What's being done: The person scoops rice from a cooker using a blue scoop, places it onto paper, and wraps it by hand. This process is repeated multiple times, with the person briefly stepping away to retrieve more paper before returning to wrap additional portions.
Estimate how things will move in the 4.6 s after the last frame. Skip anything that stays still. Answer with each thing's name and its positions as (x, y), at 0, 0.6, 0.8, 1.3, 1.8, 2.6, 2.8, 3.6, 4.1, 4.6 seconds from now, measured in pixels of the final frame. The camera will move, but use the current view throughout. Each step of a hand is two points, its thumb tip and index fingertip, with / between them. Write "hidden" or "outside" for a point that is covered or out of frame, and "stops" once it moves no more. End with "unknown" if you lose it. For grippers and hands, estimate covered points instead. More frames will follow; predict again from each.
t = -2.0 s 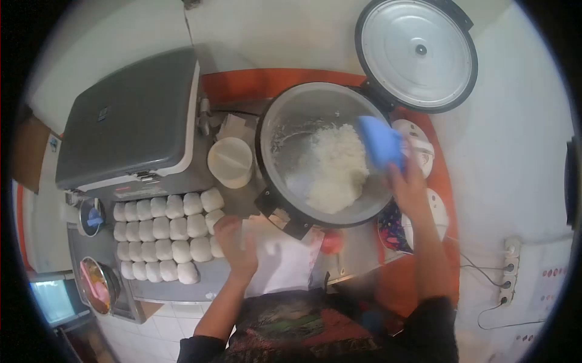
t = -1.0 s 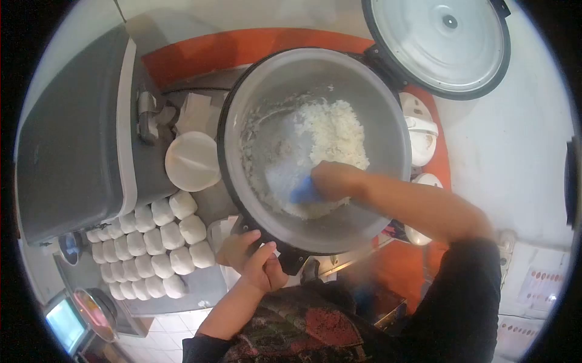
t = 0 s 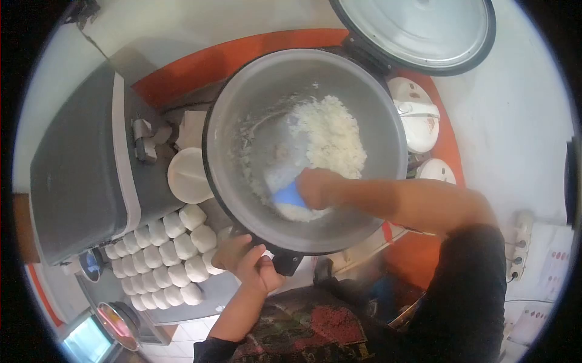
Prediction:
blue rice scoop: (289, 195) (298, 201) (327, 183) (273, 271) (274, 271) (358, 209) stops
white wrapping paper / rice packet: (282, 279) (282, 279) (282, 279) (282, 279) (280, 278) (284, 281) (285, 286) (279, 302) (273, 293) (274, 301)
portion of white rice: hidden (280, 204) (306, 182) hidden hidden (275, 271) (275, 271) hidden hidden hidden
left hand: (269, 255)/(260, 248) (268, 259)/(255, 250) (261, 273)/(249, 269) (263, 287)/(248, 254) (247, 263)/(243, 244) (264, 247)/(264, 236) (267, 255)/(268, 245) (264, 290)/(265, 286) (243, 272)/(240, 266) (258, 293)/(261, 288)
right hand: (312, 196)/(313, 192) (324, 226)/(323, 224) (342, 217)/(332, 210) (291, 281)/(283, 269) (296, 284)/(280, 275) (363, 229)/(372, 214) (344, 239)/(349, 229) (284, 285)/(271, 270) (296, 290)/(280, 279) (286, 291)/(281, 279)

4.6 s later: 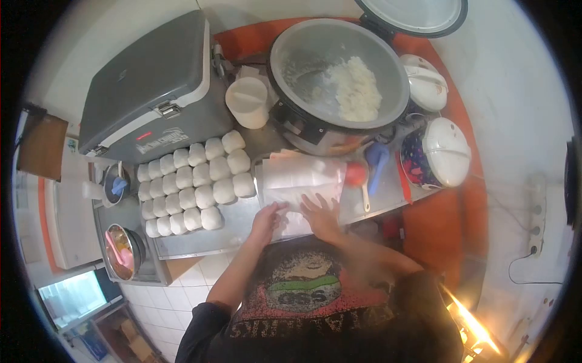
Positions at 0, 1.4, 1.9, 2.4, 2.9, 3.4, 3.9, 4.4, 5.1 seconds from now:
blue rice scoop: (376, 159) (376, 159) (376, 159) (376, 159) (376, 159) (376, 159) (384, 155) (345, 61) (336, 112)
white wrapping paper / rice packet: (295, 209) (300, 197) (298, 195) (291, 191) (255, 195) (228, 213) stops
left hand: (280, 208)/(283, 207) (278, 206)/(280, 200) (280, 198)/(281, 196) (280, 206)/(282, 202) (253, 212)/(255, 205) (227, 217)/(227, 215) (224, 216)/(227, 216) (283, 143)/(269, 130) (309, 103)/(294, 86)
right hand: (305, 219)/(303, 205) (323, 205)/(316, 195) (311, 186)/(313, 185) (284, 200)/(300, 183) (243, 204)/(258, 185) (335, 180)/(337, 173) (381, 167)/(394, 161) (368, 63)/(364, 53) (352, 113)/(347, 113)

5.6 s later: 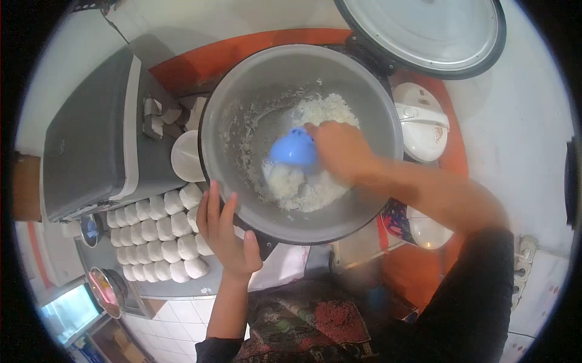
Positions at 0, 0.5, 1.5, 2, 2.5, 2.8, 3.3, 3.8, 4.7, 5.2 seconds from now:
blue rice scoop: (295, 150) (282, 194) (275, 274) (266, 257) (316, 246) (355, 225) (355, 213) stops
white wrapping paper / rice packet: (282, 265) (282, 265) (282, 265) (282, 265) (273, 268) (272, 265) (269, 268) (268, 278) (257, 276) (261, 268)
portion of white rice: hidden (280, 207) (258, 277) (263, 270) (267, 265) (267, 265) (267, 265) (267, 265) hidden hidden
left hand: (251, 230)/(232, 194) (248, 230)/(226, 193) (248, 278)/(240, 245) (246, 269)/(238, 243) (250, 249)/(249, 237) (257, 235)/(256, 227) (251, 238)/(251, 235) (250, 267)/(251, 266) (235, 269)/(236, 264) (247, 278)/(244, 281)
right hand: (322, 152)/(313, 136) (306, 200)/(307, 197) (282, 291)/(279, 278) (285, 276)/(271, 263) (320, 273)/(328, 258) (354, 243)/(366, 230) (277, 248)/(273, 237) (284, 254)/(277, 245) (279, 282)/(266, 264) (280, 285)/(271, 272)

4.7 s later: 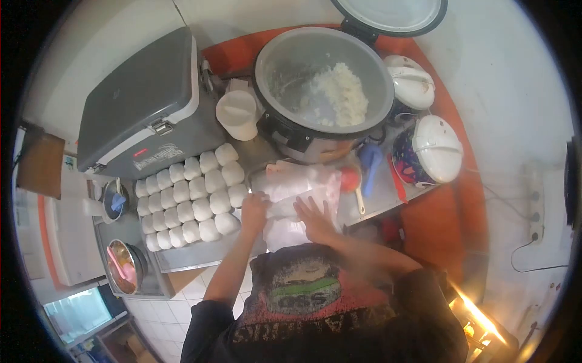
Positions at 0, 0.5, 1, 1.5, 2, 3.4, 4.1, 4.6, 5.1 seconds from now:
white wrapping paper / rice packet: (289, 216) (292, 214) (295, 211) (296, 206) (294, 204) (287, 200) (244, 212) (243, 217) (243, 217)
left hand: (268, 209)/(269, 203) (278, 227)/(275, 234) (289, 216)/(284, 208) (279, 207)/(277, 205) (280, 199)/(280, 198) (279, 214)/(280, 208) (230, 240)/(225, 238) (219, 236)/(211, 236) (238, 222)/(235, 218)
right hand: (310, 224)/(298, 204) (311, 224)/(302, 211) (304, 216)/(305, 212) (312, 200)/(312, 200) (308, 195)/(306, 190) (280, 207)/(294, 191) (234, 220)/(249, 202) (241, 213)/(244, 209) (369, 167)/(383, 166)

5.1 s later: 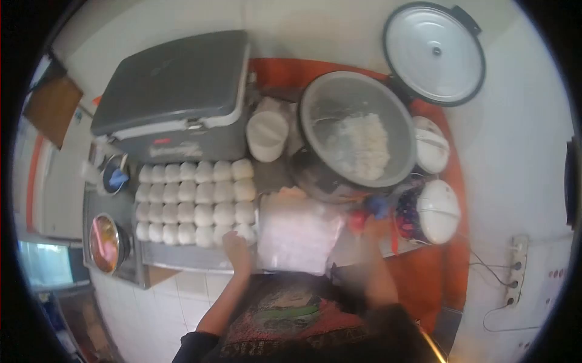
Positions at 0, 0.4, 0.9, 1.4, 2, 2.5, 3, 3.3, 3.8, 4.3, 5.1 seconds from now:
blue rice scoop: (377, 206) (402, 206) (374, 117) (351, 134) (366, 146) (369, 157) (363, 131) (366, 161) (357, 133) (347, 143) (330, 140)
left hand: (240, 238)/(237, 234) (278, 205)/(270, 198) (310, 161)/(297, 148) (308, 159)/(296, 149) (308, 160)/(296, 149) (309, 160)/(297, 151) (312, 161)/(299, 150) (314, 161)/(300, 147) (312, 161)/(298, 149) stops
right hand: (372, 216)/(386, 218) (395, 218)/(403, 214) (384, 119)/(387, 110) (362, 135)/(362, 129) (379, 145)/(381, 149) (379, 151)/(383, 153) (373, 131)/(374, 128) (371, 156)/(373, 158) (372, 136)/(361, 123) (363, 138)/(355, 135) (340, 139)/(338, 137)

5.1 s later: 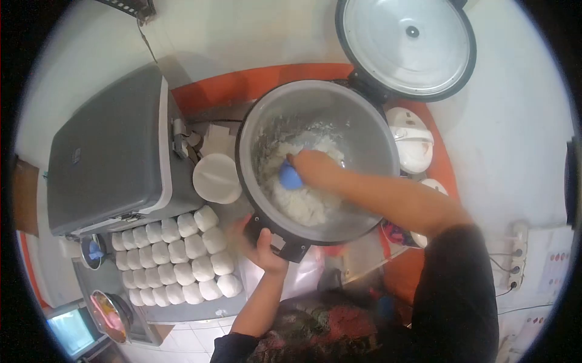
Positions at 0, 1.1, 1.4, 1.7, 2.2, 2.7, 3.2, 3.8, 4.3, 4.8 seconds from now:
blue rice scoop: (291, 174) (288, 138) (274, 144) (283, 147) (295, 172) (297, 205) (322, 166) (300, 280) (280, 275) (335, 262)
portion of white rice: hidden hidden hidden hidden hidden (297, 219) (302, 161) (288, 279) (284, 279) (281, 278)
left hand: (266, 232)/(248, 217) (266, 232)/(250, 216) (266, 232)/(250, 217) (267, 231)/(247, 216) (266, 231)/(252, 215) (266, 232)/(249, 215) (266, 252)/(245, 232) (266, 296)/(257, 266) (267, 300)/(254, 267) (266, 266)/(263, 251)
right hand: (303, 173)/(300, 167) (305, 138)/(302, 135) (291, 144)/(288, 142) (300, 142)/(292, 138) (313, 179)/(312, 173) (320, 209)/(314, 196) (326, 189)/(321, 185) (306, 292)/(300, 278) (299, 288)/(286, 275) (341, 283)/(351, 261)

